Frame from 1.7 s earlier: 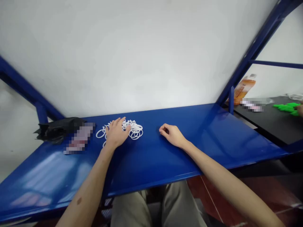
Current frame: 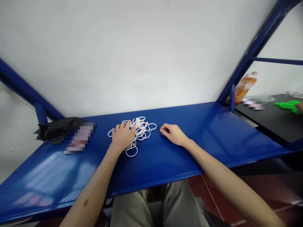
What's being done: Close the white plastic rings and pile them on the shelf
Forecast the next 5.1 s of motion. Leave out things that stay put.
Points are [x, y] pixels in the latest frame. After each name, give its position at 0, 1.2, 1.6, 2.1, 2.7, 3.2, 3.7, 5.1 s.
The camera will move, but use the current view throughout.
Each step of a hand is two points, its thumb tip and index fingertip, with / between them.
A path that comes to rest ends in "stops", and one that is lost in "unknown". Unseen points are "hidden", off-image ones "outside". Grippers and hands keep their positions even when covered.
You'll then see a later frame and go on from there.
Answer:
white plastic ring: [152, 127] [152, 127] [156, 128] [154, 133] [155, 135] [170, 129] [183, 124] [183, 124]
white plastic ring: hidden hidden hidden hidden hidden hidden [139, 126] [154, 134]
bunch of white plastic rings: [132, 135] [128, 134] [124, 133] stops
left hand: [134, 127]/[130, 121] [138, 124]/[136, 123] [148, 135]/[148, 129] [152, 133]/[153, 132] [154, 134]/[154, 136] [142, 129]/[141, 122] [138, 127]/[140, 124] [151, 131]/[153, 133]
right hand: [162, 130]/[161, 132] [162, 131]/[161, 132] [159, 132]/[156, 130] [158, 132]/[156, 133] [157, 134]/[155, 135] [180, 119]/[180, 117] [162, 130]/[160, 132] [157, 132]/[157, 134]

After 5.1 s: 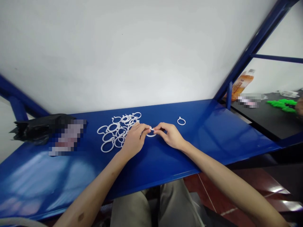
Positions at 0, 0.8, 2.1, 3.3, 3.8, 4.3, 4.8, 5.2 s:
white plastic ring: [151, 132] [181, 118] stops
white plastic ring: hidden [141, 131] [152, 132] [177, 117] stops
white plastic ring: hidden hidden hidden [144, 133] [147, 137] [156, 131] [155, 134] [156, 138]
left hand: [148, 129]/[150, 131] [135, 128]/[138, 121] [148, 129]/[147, 128] [145, 133]/[146, 127] [145, 132]/[147, 130] [148, 133]/[150, 131] [149, 132]/[151, 133] [147, 135]/[151, 138]
right hand: [155, 130]/[154, 132] [183, 116]/[182, 116] [154, 128]/[153, 128] [180, 115]/[179, 113] [159, 126]/[158, 123] [156, 127]/[154, 125] [154, 129]/[152, 131] [156, 133]/[153, 137]

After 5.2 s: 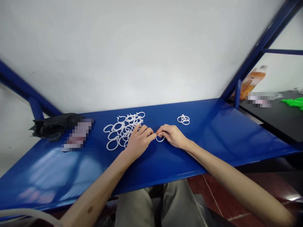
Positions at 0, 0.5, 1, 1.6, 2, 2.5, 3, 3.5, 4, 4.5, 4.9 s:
white plastic ring: [160, 137] [164, 127] [184, 117] [181, 116] stops
white plastic ring: hidden [147, 139] [148, 137] [150, 137] [152, 136] [157, 136] [157, 132] [185, 108] [182, 114] stops
white plastic ring: hidden hidden hidden hidden hidden hidden hidden hidden [145, 123] [151, 125] [157, 130]
left hand: [151, 134]/[155, 138] [152, 131]/[150, 130] [153, 138]/[150, 132] [152, 132]/[153, 135] [152, 131]/[152, 135] [154, 131]/[154, 127] [155, 133]/[152, 137] [145, 128]/[143, 121] [145, 127]/[147, 125] [149, 128]/[152, 123] [154, 130]/[155, 126]
right hand: [160, 132]/[157, 136] [164, 122]/[162, 123] [186, 113]/[184, 114] [155, 136]/[153, 130] [154, 135]/[153, 134] [156, 131]/[156, 132] [155, 134]/[154, 129] [188, 108]/[187, 109] [186, 114]/[186, 115] [169, 121]/[168, 120] [160, 129]/[157, 126]

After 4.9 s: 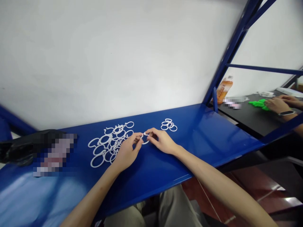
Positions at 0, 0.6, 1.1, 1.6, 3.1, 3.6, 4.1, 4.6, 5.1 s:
white plastic ring: [145, 139] [143, 144] [144, 142] [171, 117] [169, 120] [169, 120] hidden hidden hidden
white plastic ring: hidden hidden hidden [132, 136] [143, 148] [144, 148] [170, 122] [171, 124] hidden
white plastic ring: hidden hidden hidden hidden hidden hidden hidden [131, 138] [141, 137]
left hand: [142, 140]/[143, 136] [141, 141]/[141, 144] [141, 140]/[142, 141] [132, 140]/[131, 139] [141, 141]/[142, 143] [141, 143]/[141, 145] [136, 140]/[132, 136] [133, 140]/[136, 138] [140, 141]/[139, 144]
right hand: [148, 138]/[145, 135] [146, 142]/[143, 142] [145, 140]/[145, 140] [172, 121]/[170, 121] [146, 143]/[145, 146] [145, 144]/[144, 145] [170, 120]/[169, 121] [174, 120]/[172, 120] [146, 138]/[145, 137]

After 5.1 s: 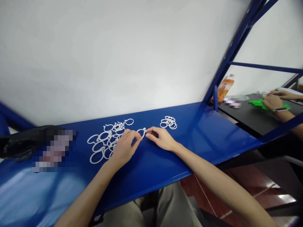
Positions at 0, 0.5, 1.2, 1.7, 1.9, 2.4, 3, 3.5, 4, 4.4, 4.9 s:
white plastic ring: [141, 134] [143, 136] [144, 145] [155, 128] [170, 121] [169, 122] [169, 123] hidden hidden hidden hidden
white plastic ring: [129, 122] [129, 122] [129, 122] [129, 122] [129, 122] [129, 122] [129, 122] [146, 134] [150, 131] [148, 137] [146, 147]
left hand: [140, 138]/[139, 141] [139, 135]/[140, 132] [142, 137]/[142, 139] [138, 134]/[139, 131] [135, 134]/[133, 127] [136, 136]/[132, 130] [135, 136]/[131, 133] [145, 140]/[149, 138] [146, 137]/[152, 137] [144, 131]/[146, 130] [144, 142]/[144, 144]
right hand: [146, 135]/[145, 134] [147, 137]/[148, 138] [146, 139]/[144, 142] [158, 125]/[157, 126] [172, 118]/[171, 119] [171, 121]/[171, 122] [168, 120]/[169, 121] [156, 128]/[155, 128] [153, 130]/[151, 128] [149, 133]/[148, 134] [146, 143]/[146, 146]

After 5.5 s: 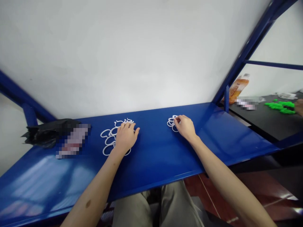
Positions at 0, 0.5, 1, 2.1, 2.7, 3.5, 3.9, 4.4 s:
white plastic ring: hidden [135, 125] [152, 130] [155, 141] [177, 118] [174, 120] hidden hidden
white plastic ring: hidden hidden hidden hidden hidden [144, 129] [155, 132] [156, 134]
left hand: [138, 127]/[136, 124] [136, 126]/[137, 128] [152, 133]/[149, 130] [154, 135]/[154, 137] [141, 127]/[136, 127] [147, 131]/[145, 134] [152, 131]/[152, 133] [152, 129]/[153, 131]
right hand: [176, 119]/[175, 120] [177, 118]/[176, 120] [161, 129]/[159, 127] [156, 136]/[155, 139] [175, 115]/[176, 117] [172, 118]/[172, 119] [155, 133]/[156, 135] [155, 133]/[155, 132]

